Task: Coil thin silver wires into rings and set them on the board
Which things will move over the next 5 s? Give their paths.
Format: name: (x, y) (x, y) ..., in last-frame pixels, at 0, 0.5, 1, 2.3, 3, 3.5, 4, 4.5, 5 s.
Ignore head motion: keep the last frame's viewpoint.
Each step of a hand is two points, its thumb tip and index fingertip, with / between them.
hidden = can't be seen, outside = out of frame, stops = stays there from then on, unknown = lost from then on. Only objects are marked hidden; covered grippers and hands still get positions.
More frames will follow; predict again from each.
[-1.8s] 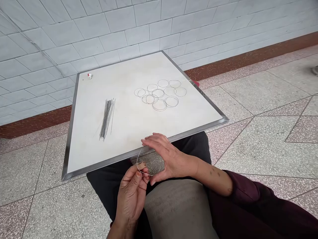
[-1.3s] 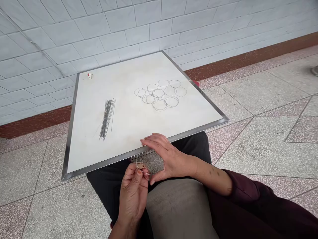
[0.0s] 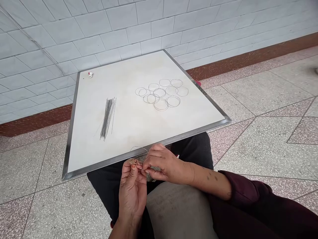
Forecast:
thin silver wire ring: (142, 158) (141, 159) (138, 159) (139, 158) (141, 159) (141, 158) (151, 163) stops
left hand: (137, 165)/(134, 164) (136, 165)/(133, 165) (133, 164)/(130, 165) (133, 166)/(129, 165) (134, 168)/(130, 168) (135, 168)/(131, 168) (143, 171)/(141, 173) (144, 170)/(142, 171) (143, 168)/(141, 171)
right hand: (145, 171)/(145, 171) (144, 170)/(145, 170) (143, 172)/(142, 168) (145, 174)/(141, 174) (149, 176)/(145, 166) (150, 173)/(146, 170) (152, 192)/(147, 141) (151, 188)/(146, 146) (151, 190)/(146, 142)

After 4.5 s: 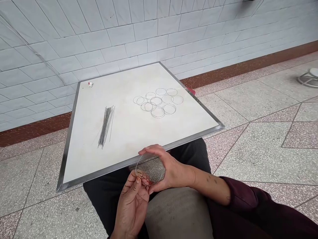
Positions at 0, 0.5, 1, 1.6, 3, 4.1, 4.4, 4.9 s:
thin silver wire ring: (150, 169) (148, 169) (147, 168) (150, 167) (152, 169) (152, 169) (151, 168) (156, 181)
left hand: (142, 177)/(140, 179) (141, 175)/(140, 178) (138, 175)/(137, 175) (139, 175)/(139, 175) (144, 176)/(142, 178) (142, 175)/(140, 170) (139, 176)/(136, 164) (147, 180)/(143, 165)
right hand: (149, 197)/(143, 152) (149, 199)/(144, 149) (150, 193)/(144, 149) (151, 197)/(144, 150) (152, 192)/(145, 154) (153, 198)/(145, 151) (155, 199)/(145, 151) (149, 179)/(143, 179)

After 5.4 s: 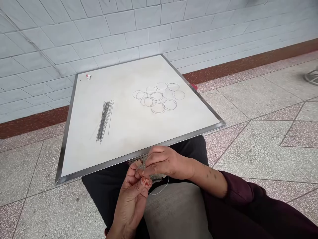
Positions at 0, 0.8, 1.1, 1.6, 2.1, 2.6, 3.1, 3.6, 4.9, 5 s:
thin silver wire ring: (156, 178) (157, 178) (156, 176) (153, 178) (147, 173) (144, 172) (144, 171) (134, 165) (135, 160) (136, 160)
left hand: (146, 177)/(140, 162) (148, 176)/(143, 164) (146, 177)/(142, 163) (144, 179)/(137, 163) (137, 178)/(127, 164) (135, 178)/(125, 164) (134, 176)/(125, 163) (127, 174)/(118, 162) (130, 171)/(124, 165) (130, 170)/(124, 164)
right hand: (148, 174)/(142, 175) (147, 173)/(143, 173) (147, 171)/(144, 170) (147, 168)/(144, 168) (147, 159)/(147, 161) (147, 160)/(145, 156) (146, 158)/(147, 156) (148, 170)/(142, 155) (139, 176)/(141, 175) (139, 176)/(141, 175)

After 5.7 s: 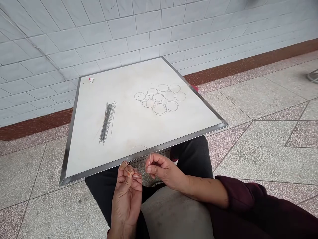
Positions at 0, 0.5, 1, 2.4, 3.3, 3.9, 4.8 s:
thin silver wire ring: (139, 161) (142, 162) (142, 160) (136, 166) (129, 170) (137, 181) (141, 178)
left hand: (132, 172)/(125, 163) (136, 170)/(130, 163) (135, 168)/(128, 163) (125, 169)/(123, 163) (116, 168)/(123, 149) (116, 167)/(144, 156) (126, 165)/(144, 159)
right hand: (146, 170)/(149, 170) (143, 182)/(143, 178) (142, 178)/(143, 178) (145, 163)/(146, 162) (137, 178)/(140, 178) (139, 211)/(134, 164) (140, 206)/(134, 166)

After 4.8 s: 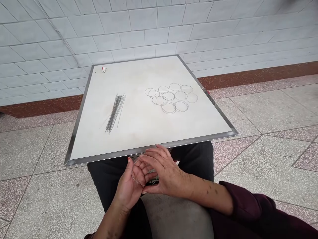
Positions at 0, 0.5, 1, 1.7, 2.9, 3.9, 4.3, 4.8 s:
thin silver wire ring: (145, 171) (144, 170) (144, 171) (151, 166) (158, 174) (151, 161) (149, 159) (147, 156)
left hand: (131, 155)/(149, 153) (131, 162)/(142, 166) (136, 163)/(142, 168) (141, 172)/(141, 171) (149, 174)/(148, 175) (143, 163)/(141, 162) (142, 163)/(140, 161) (141, 161)/(140, 161)
right hand: (141, 197)/(139, 158) (142, 197)/(140, 157) (142, 198)/(139, 160) (148, 178)/(142, 159) (153, 163)/(148, 167) (144, 174)/(145, 170) (146, 171)/(143, 167) (147, 169)/(146, 167)

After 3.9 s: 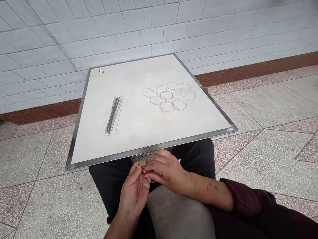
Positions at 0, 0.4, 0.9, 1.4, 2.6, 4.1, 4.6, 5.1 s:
thin silver wire ring: (150, 162) (149, 160) (146, 157) (148, 157) (143, 155) (142, 165) (146, 167) (150, 169)
left hand: (143, 164)/(140, 164) (141, 164)/(139, 163) (141, 163)/(139, 163) (141, 163)/(140, 162) (135, 162)/(133, 163) (135, 165)/(129, 167) (137, 168)/(132, 168) (141, 169)/(139, 169)
right hand: (144, 176)/(145, 172) (146, 172)/(142, 169) (147, 171)/(146, 168) (150, 167)/(147, 170) (149, 170)/(145, 170) (152, 177)/(147, 176) (156, 183)/(154, 169) (156, 201)/(150, 152)

